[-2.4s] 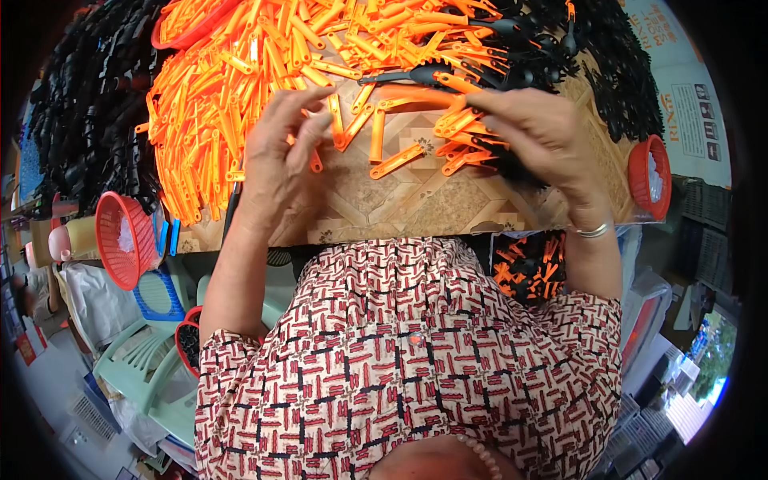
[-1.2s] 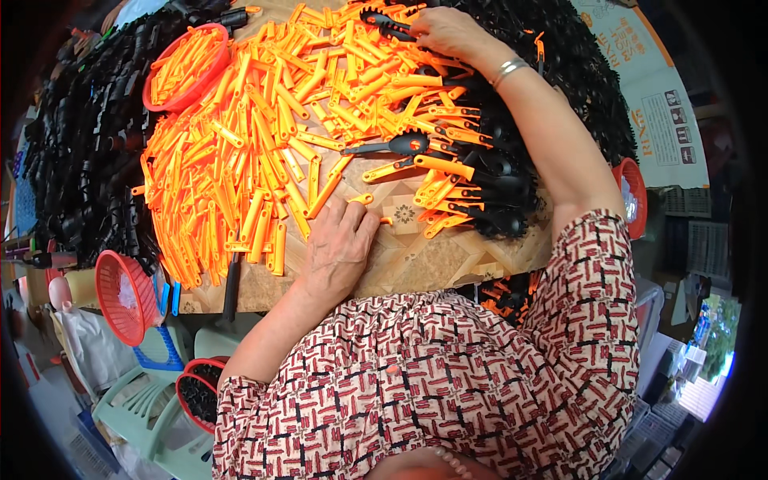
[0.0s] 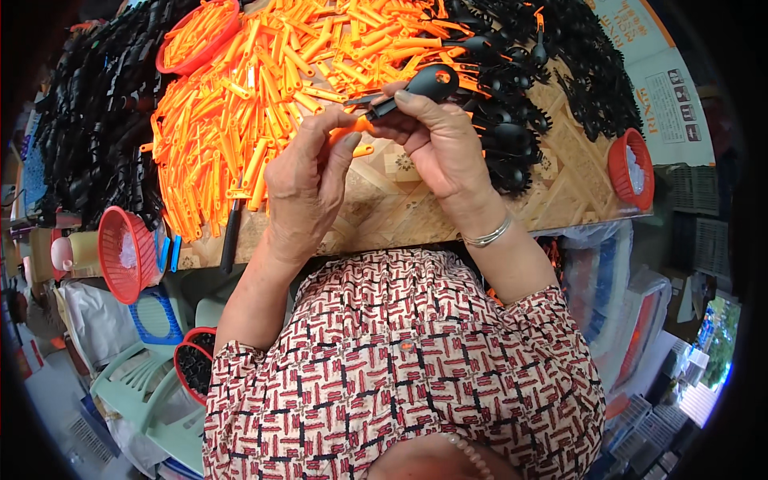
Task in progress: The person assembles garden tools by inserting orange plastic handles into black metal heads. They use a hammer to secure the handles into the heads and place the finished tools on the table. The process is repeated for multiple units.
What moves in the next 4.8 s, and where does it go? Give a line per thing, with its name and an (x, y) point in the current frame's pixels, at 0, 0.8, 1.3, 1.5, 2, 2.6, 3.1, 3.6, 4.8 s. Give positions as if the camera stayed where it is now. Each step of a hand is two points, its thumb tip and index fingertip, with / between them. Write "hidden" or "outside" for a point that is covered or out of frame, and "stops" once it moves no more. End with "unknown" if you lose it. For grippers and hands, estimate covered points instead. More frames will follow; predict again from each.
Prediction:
orange plastic handle: (348, 130) (348, 143) (454, 47) (454, 47) hidden hidden hidden hidden hidden
black pasta server head: (420, 88) (419, 123) (500, 70) (500, 70) hidden hidden hidden hidden hidden
orange plastic handle: hidden hidden (343, 152) (348, 151) (358, 150) (336, 174) (366, 100) (367, 113) (399, 177)
black pasta server head: hidden hidden hidden hidden hidden outside (449, 51) (433, 82) (479, 160)
left hand: (351, 136)/(347, 116) (344, 143)/(335, 144) (302, 147)/(300, 132) (337, 159)/(335, 143) (344, 165)/(347, 149) (327, 183)/(331, 166) (365, 113)/(362, 89) (369, 126)/(368, 107) (403, 182)/(398, 168)
right hand: (407, 95)/(389, 89) (385, 134)/(385, 115) (520, 79)/(496, 65) (516, 90)/(487, 71) outside outside (434, 54)/(411, 58) (412, 92)/(389, 89) (457, 171)/(439, 147)

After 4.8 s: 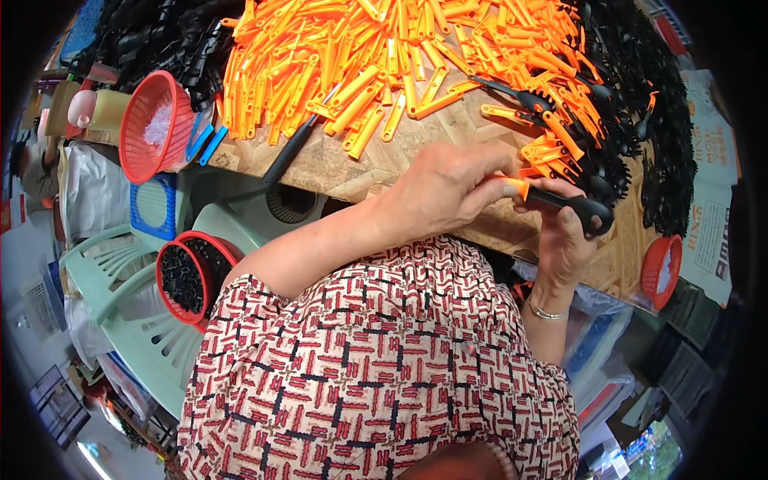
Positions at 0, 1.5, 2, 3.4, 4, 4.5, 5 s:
orange plastic handle: (510, 186) (607, 128) (618, 127) stops
black pasta server head: (578, 210) (610, 189) (602, 183) stops
orange plastic handle: hidden hidden (460, 112) hidden (480, 195) (479, 204) (469, 209)
black pasta server head: hidden hidden hidden (609, 173) (495, 218) (492, 223) (486, 223)
left hand: (510, 193)/(509, 176) (362, 73)/(370, 54) (442, 115)/(443, 105) (449, 160)/(463, 152) (456, 189)/(474, 181) (454, 199)/(471, 189) (446, 209)/(461, 197)
right hand: (561, 210)/(551, 177) (599, 163)/(611, 143) (620, 177)/(615, 145) (604, 160)/(593, 144) (486, 204)/(473, 200) (474, 203)/(462, 206) (466, 216)/(464, 218)

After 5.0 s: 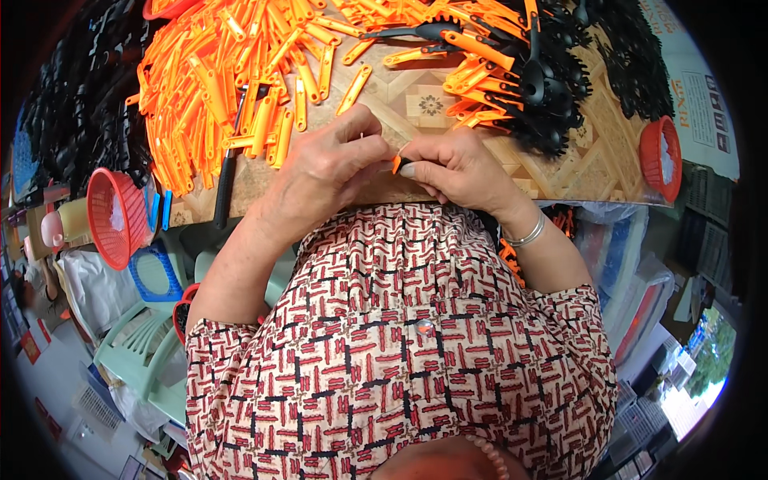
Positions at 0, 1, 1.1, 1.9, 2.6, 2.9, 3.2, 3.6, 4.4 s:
orange plastic handle: (394, 163) (396, 153) (396, 153) (409, 112) (465, 50) stops
black pasta server head: (420, 170) (419, 157) (419, 157) (494, 127) (525, 62) stops
left hand: (380, 172)/(387, 154) (381, 163)/(387, 146) (381, 163)/(387, 146) (371, 115)/(379, 90) (334, 13)/outside (347, 23)/(346, 13) outside (399, 28)/outside (375, 64)/(376, 53)
right hand: (406, 170)/(406, 173) (410, 162)/(407, 168) (410, 162)/(407, 169) (475, 132)/(459, 100) (501, 81)/(503, 48) (516, 80)/(519, 50) (522, 84)/(524, 56) (524, 82)/(528, 56) (578, 4)/outside

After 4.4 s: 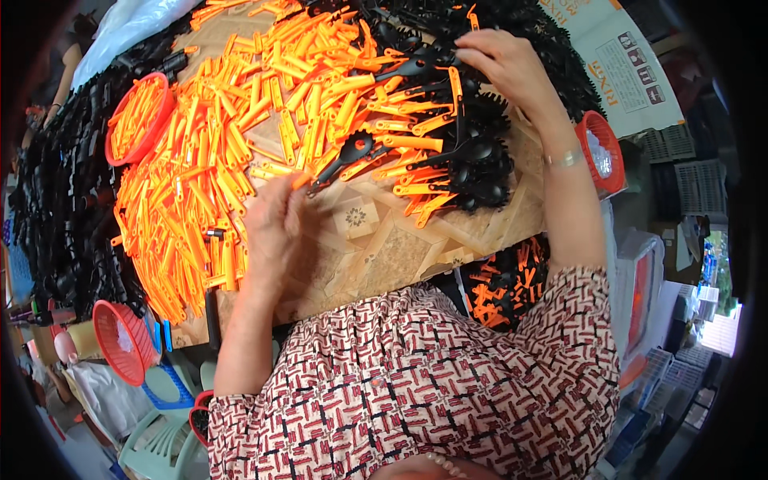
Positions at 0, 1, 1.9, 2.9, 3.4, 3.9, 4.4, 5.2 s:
orange plastic handle: (300, 181) (332, 215) (269, 237) (307, 275) (313, 261) (297, 259) stops
black pasta server head: hidden hidden (330, 80) (340, 263) (340, 252) (353, 232) stops
orange plastic handle: hidden hidden hidden hidden hidden hidden (246, 138) (264, 215)
black pasta server head: hidden hidden hidden hidden hidden hidden (280, 122) (321, 200)
left hand: (301, 189)/(301, 178) (336, 215)/(327, 209) (278, 227)/(279, 217) (307, 265)/(307, 255) (315, 251)/(314, 233) (254, 142)/(253, 133) (253, 133)/(244, 121) (266, 203)/(266, 188)
right hand: (461, 55)/(464, 45) (322, 53)/(322, 49) (330, 85)/(327, 71) (334, 259)/(348, 265) (346, 246)/(348, 242) (349, 180)/(328, 168) (277, 121)/(271, 118) (297, 188)/(292, 197)

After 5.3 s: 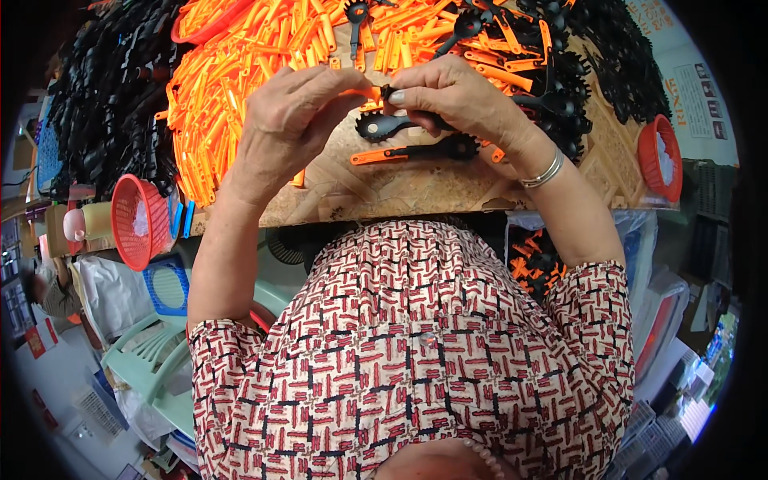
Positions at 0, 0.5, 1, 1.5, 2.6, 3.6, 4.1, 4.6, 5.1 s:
orange plastic handle: (362, 92) (380, 126) (383, 177) hidden (385, 161) stops
black pasta server head: (420, 110) (419, 138) (411, 180) hidden (461, 152) stops
orange plastic handle: hidden hidden hidden hidden hidden hidden (377, 34) (353, 28) (382, 128)
black pasta server head: hidden hidden hidden hidden hidden hidden (436, 113) (439, 127) (436, 153)
black pasta server head: (386, 126) (386, 126) (386, 126) (386, 126) (360, 138) (359, 123) stops
black pasta server head: (356, 17) (356, 17) (356, 17) (356, 17) (356, 17) (368, 19) outside stops
left hand: (352, 103)/(361, 85) (359, 128)/(368, 116) (367, 180)/(375, 170) (382, 95)/(378, 83) (365, 139)/(358, 111) (370, 53)/(354, 50) (367, 40)/(367, 26) (348, 37)/(350, 27) (367, 133)/(379, 116)
right hand: (389, 99)/(380, 108) (390, 137)/(396, 146) (403, 181)/(410, 178) (439, 147)/(429, 126) (421, 112)/(425, 106) (432, 122)/(429, 110) (441, 82)/(449, 79) (420, 106)/(406, 127) (411, 134)/(406, 159)

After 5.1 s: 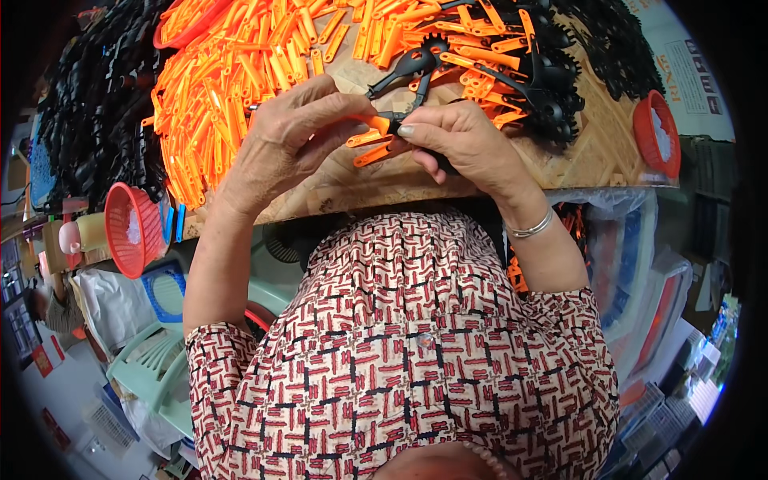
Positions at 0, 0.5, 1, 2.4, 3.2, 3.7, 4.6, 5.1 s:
orange plastic handle: (370, 121) (374, 136) (383, 142) stops
black pasta server head: (426, 144) (412, 149) (419, 117) (460, 136) stops
orange plastic handle: hidden hidden hidden (398, 66) (382, 56) (358, 37) (386, 62) (393, 95)
black pasta server head: hidden hidden hidden (488, 5) (442, 7) (414, 15) (423, 70) (423, 98)
left hand: (355, 128)/(367, 110) (359, 135)/(368, 121) (334, 59)/(334, 43) (387, 90)/(406, 77) (376, 63)/(379, 45) (352, 48)/(355, 27) (372, 71)/(375, 55) (376, 97)/(387, 79)
right hand: (400, 127)/(396, 152) (397, 153)/(411, 164) (431, 123)/(423, 107) (493, 13)/(488, 5) (434, 16)/(418, 2) (409, 23)/(400, 17) (409, 73)/(406, 83) (422, 105)/(417, 96)

